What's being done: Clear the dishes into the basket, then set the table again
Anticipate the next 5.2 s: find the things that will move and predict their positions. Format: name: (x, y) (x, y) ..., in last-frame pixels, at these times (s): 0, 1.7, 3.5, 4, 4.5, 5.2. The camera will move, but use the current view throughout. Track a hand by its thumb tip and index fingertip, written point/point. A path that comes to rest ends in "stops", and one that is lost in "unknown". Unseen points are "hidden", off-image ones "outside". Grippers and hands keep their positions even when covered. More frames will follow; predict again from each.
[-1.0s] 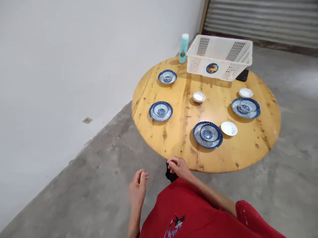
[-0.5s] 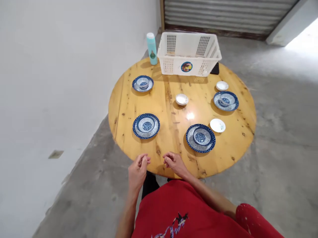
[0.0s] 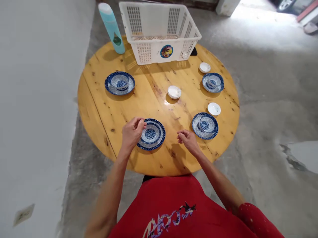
small white dish: (174, 91) (176, 89) (175, 137) stops
left hand: (144, 121)/(146, 122) (169, 90)/(167, 95) (172, 148)/(170, 140) (172, 148)/(170, 140) (170, 152)/(169, 146) (139, 143)/(140, 148)

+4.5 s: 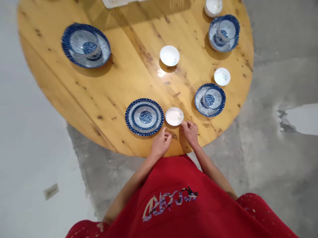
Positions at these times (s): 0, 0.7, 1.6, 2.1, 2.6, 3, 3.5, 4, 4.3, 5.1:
left hand: (170, 136)/(168, 128) (133, 129)/(136, 135) (128, 125)/(129, 131) (127, 125)/(129, 130) (118, 129)/(123, 130) (117, 129)/(122, 129) (108, 146)/(112, 143) (113, 145)/(118, 143) (117, 141)/(120, 140) (117, 169)/(119, 165)
right hand: (183, 121)/(183, 129) (184, 124)/(184, 132) (184, 125)/(183, 131) (184, 125)/(184, 132) (185, 125)/(184, 132) (185, 130)/(184, 135) (177, 122)/(177, 121) (175, 124)/(176, 123) (176, 123)/(176, 124) (180, 133)/(178, 135)

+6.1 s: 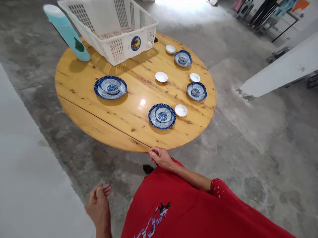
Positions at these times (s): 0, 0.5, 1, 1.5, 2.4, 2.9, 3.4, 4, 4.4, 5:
small white dish: (161, 77) (161, 77) (161, 77) (161, 77) (161, 77) (148, 89) (131, 104) (128, 104) stops
left hand: (103, 188)/(105, 185) (101, 147)/(105, 147) (109, 109)/(112, 112) (104, 94)/(107, 101) (116, 98)/(117, 106) (135, 93)/(137, 97) (126, 102)/(125, 105) (122, 103)/(123, 106) (115, 104)/(117, 109) (120, 117)/(120, 121)
right hand: (150, 154)/(150, 156) (135, 136)/(135, 138) (132, 110)/(132, 114) (133, 108)/(133, 113) (153, 88)/(153, 90) unknown

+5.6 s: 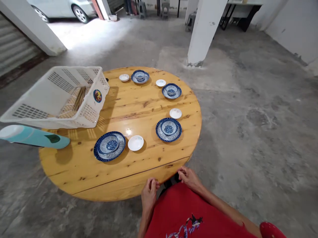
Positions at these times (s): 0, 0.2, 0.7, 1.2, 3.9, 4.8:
left hand: (155, 178)/(157, 180) (159, 176)/(160, 178) (209, 147)/(209, 151) (222, 131)/(223, 133) (149, 44)/(150, 45) (123, 50)/(124, 52)
right hand: (178, 171)/(177, 175) (185, 168)/(183, 171) (231, 149)/(226, 150) (243, 129)/(238, 132) unknown

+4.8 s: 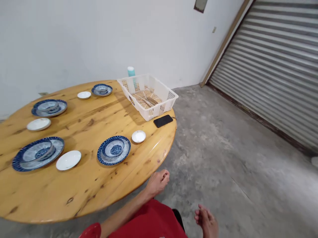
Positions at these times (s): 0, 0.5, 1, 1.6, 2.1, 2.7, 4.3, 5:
bundle of wooden chopsticks: (151, 102) (151, 102) (151, 102) (155, 105) (156, 105) (156, 104) (160, 104) (157, 120)
left hand: (169, 177)/(169, 180) (157, 151)/(158, 154) (152, 148)/(152, 153) (147, 152)/(149, 157) (146, 151)/(149, 157) (146, 151)/(149, 157) (155, 127)/(147, 124) (161, 117)/(159, 119)
right hand: (201, 207)/(199, 208) (193, 106)/(191, 108) unknown

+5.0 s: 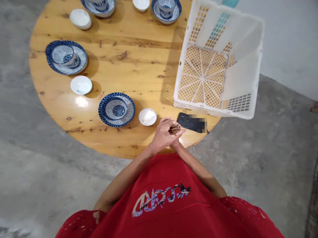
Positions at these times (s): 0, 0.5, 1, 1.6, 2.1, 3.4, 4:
bundle of wooden chopsticks: (175, 129) (164, 130) (158, 130) (157, 123) (149, 122) (122, 124) (121, 123)
few wooden chopsticks: hidden hidden hidden hidden (156, 119) (147, 119) (147, 118)
left hand: (183, 130)/(178, 131) (169, 126)/(170, 126) (160, 121)/(162, 125) (163, 139)/(163, 142) (152, 136)/(154, 140) (130, 140)/(134, 142) (129, 139)/(133, 142)

